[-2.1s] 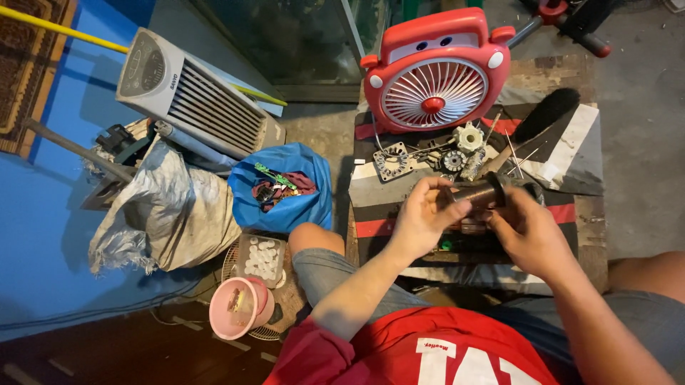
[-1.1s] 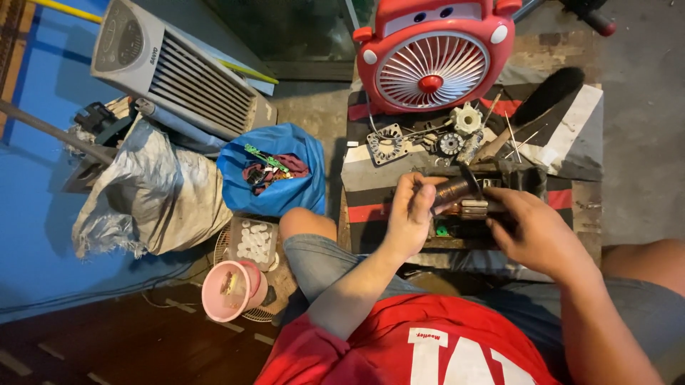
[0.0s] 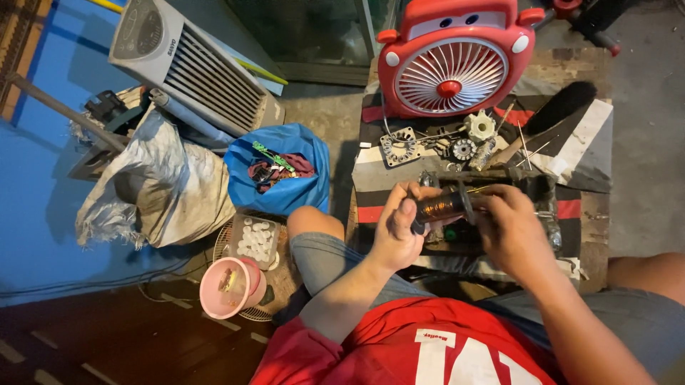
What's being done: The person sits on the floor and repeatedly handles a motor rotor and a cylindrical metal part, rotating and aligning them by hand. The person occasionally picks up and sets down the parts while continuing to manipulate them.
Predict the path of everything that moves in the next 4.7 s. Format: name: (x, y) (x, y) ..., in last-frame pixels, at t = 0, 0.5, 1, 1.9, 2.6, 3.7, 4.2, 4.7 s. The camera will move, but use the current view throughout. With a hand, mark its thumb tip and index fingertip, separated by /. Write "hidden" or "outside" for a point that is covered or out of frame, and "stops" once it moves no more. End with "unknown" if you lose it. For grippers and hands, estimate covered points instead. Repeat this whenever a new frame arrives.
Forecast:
spool of copper wire: (441, 206) (428, 210) (392, 192) (426, 220) (428, 224) (405, 207) (406, 201) (398, 197)
left hand: (409, 199)/(420, 195) (387, 207)/(406, 199) (353, 193)/(371, 184) (416, 199)/(419, 206) (410, 198)/(423, 208) (382, 182)/(397, 194) (380, 182)/(395, 194) (373, 176)/(392, 188)
right hand: (480, 219)/(477, 206) (487, 212)/(488, 208) (467, 236)/(460, 226) (497, 210)/(480, 193) (503, 209)/(496, 205) (477, 203)/(470, 195) (502, 220)/(492, 226) (500, 229)/(496, 207)

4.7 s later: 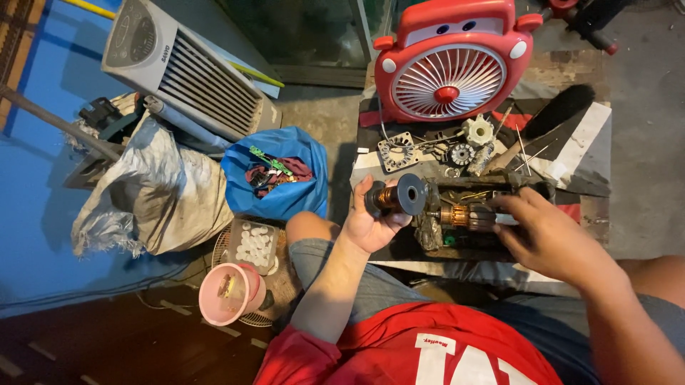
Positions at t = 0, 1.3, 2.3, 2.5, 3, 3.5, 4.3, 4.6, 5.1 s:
spool of copper wire: (395, 198) (407, 202) (402, 198) (400, 197) (405, 198) (406, 200) (386, 197) (387, 197) (412, 203)
left hand: (369, 177)/(389, 189) (383, 181)/(396, 196) (374, 178)/(392, 191) (372, 178)/(389, 191) (374, 179)/(393, 192) (377, 180)/(394, 193) (358, 178)/(383, 190) (359, 178)/(386, 188) (383, 186)/(414, 199)
right hand: (497, 229)/(493, 207) (484, 224)/(484, 215) (532, 210)/(518, 199) (491, 187)/(485, 185) (471, 189)/(467, 196) (484, 211)/(475, 217) (499, 207)/(500, 208) (479, 204)/(468, 196) (498, 219)/(502, 225)

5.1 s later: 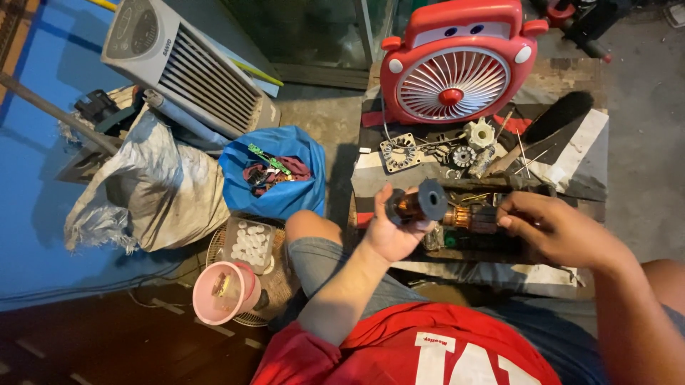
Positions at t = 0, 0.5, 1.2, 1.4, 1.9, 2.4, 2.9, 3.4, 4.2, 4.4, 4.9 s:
spool of copper wire: (415, 204) (427, 203) (402, 200) (403, 200) (378, 191) (355, 177) (468, 211) (441, 190) (480, 228) (477, 247) (467, 252)
left hand: (387, 187)/(417, 200) (397, 190)/(413, 207) (375, 187)/(396, 195) (375, 187)/(397, 196) (345, 182)/(379, 179) (322, 169)/(355, 157) (440, 191)/(449, 195) (408, 173)/(422, 177) (469, 225)/(475, 204) (453, 228)/(473, 215) (455, 231)/(468, 220)
right hand: (500, 222)/(503, 229) (506, 214)/(501, 212) (503, 213)/(498, 211) (520, 222)/(516, 214) (557, 167)/(560, 161) (602, 158)/(604, 155) (504, 252)/(518, 169) (503, 221)/(492, 230) (556, 223)/(564, 230) (516, 196)/(519, 199) (498, 237)/(499, 234)

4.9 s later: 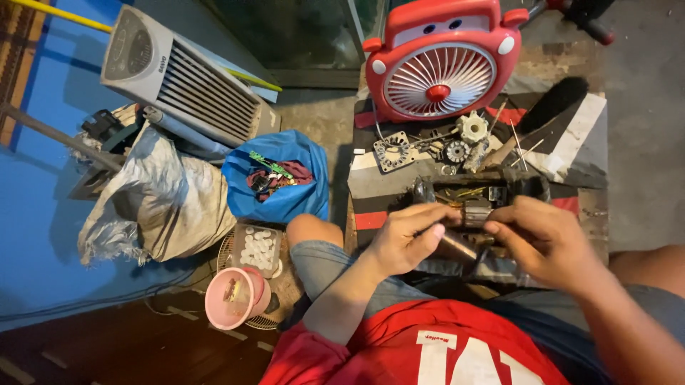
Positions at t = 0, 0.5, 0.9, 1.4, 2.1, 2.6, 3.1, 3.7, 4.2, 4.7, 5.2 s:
spool of copper wire: (456, 247) (458, 242) (438, 217) (452, 226) (453, 231) (439, 210) (453, 212) (451, 248) (453, 272) (477, 263) (451, 262)
left hand: (442, 226)/(456, 215) (443, 224)/(457, 215) (429, 210)/(425, 205) (431, 228)/(425, 219) (451, 232)/(446, 224) (438, 218)/(424, 211) (463, 212)/(454, 199) (467, 230)/(452, 234) (467, 261)/(459, 254) (487, 255)/(498, 244) (457, 251)/(468, 234)
right hand: (488, 230)/(490, 226) (494, 241)/(498, 241) (472, 273)/(476, 271) (475, 260)/(484, 264) (476, 266)/(480, 265) (469, 248)/(464, 235) (470, 245)/(462, 227) (471, 227)/(468, 217) (498, 229)/(485, 214) (496, 250)/(496, 218) (476, 222)/(478, 211)

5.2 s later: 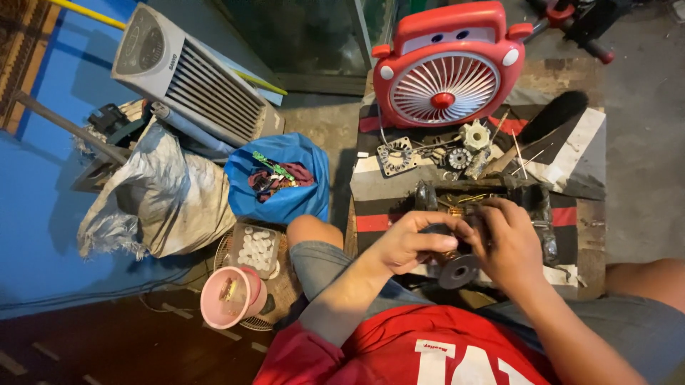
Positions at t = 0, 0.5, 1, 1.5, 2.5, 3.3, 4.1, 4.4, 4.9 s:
spool of copper wire: (449, 260) (425, 270) (409, 269) (389, 238) (378, 227) (367, 218) (425, 176) (434, 173) (410, 169)
left hand: (456, 249)/(467, 233) (434, 261)/(451, 247) (409, 257)/(433, 241) (383, 227)/(398, 207) (370, 216)/(380, 196) (353, 211)/(362, 186) (427, 168)/(417, 150) (439, 168)/(429, 149) (410, 162)/(401, 146)
right hand: (475, 223)/(477, 213) (486, 243)/(489, 237) (470, 221)/(481, 218) (481, 252)/(486, 243) (490, 245)/(497, 232) (505, 222)/(503, 232) (484, 242)/(484, 244) (521, 229)/(521, 223) (483, 222)/(475, 196)

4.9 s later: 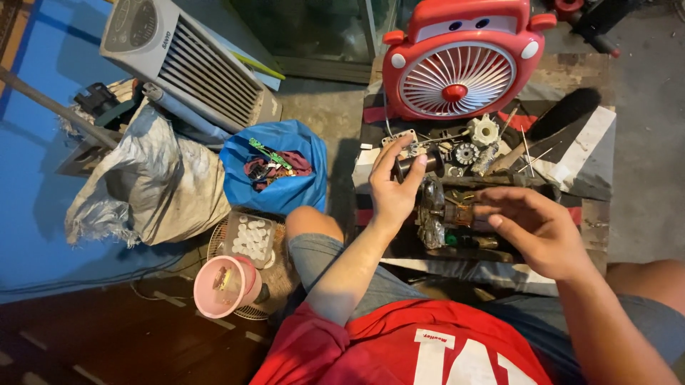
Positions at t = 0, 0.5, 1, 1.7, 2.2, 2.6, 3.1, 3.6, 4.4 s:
spool of copper wire: (420, 164) (401, 164) (406, 179) (419, 176) (417, 178) (419, 181) (418, 180) (417, 179) (413, 179)
left hand: (420, 156)/(411, 138) (401, 157)/(393, 136) (383, 163)/(394, 129) (405, 164)/(410, 135) (401, 164)/(407, 136) stops
right hand: (494, 222)/(486, 193) (521, 222)/(515, 206) (501, 237)/(493, 199) (497, 229)/(492, 224) (512, 215)/(511, 216) (509, 210)/(518, 218) (481, 240)/(483, 243) (513, 227)/(520, 219) (555, 200)/(555, 207)

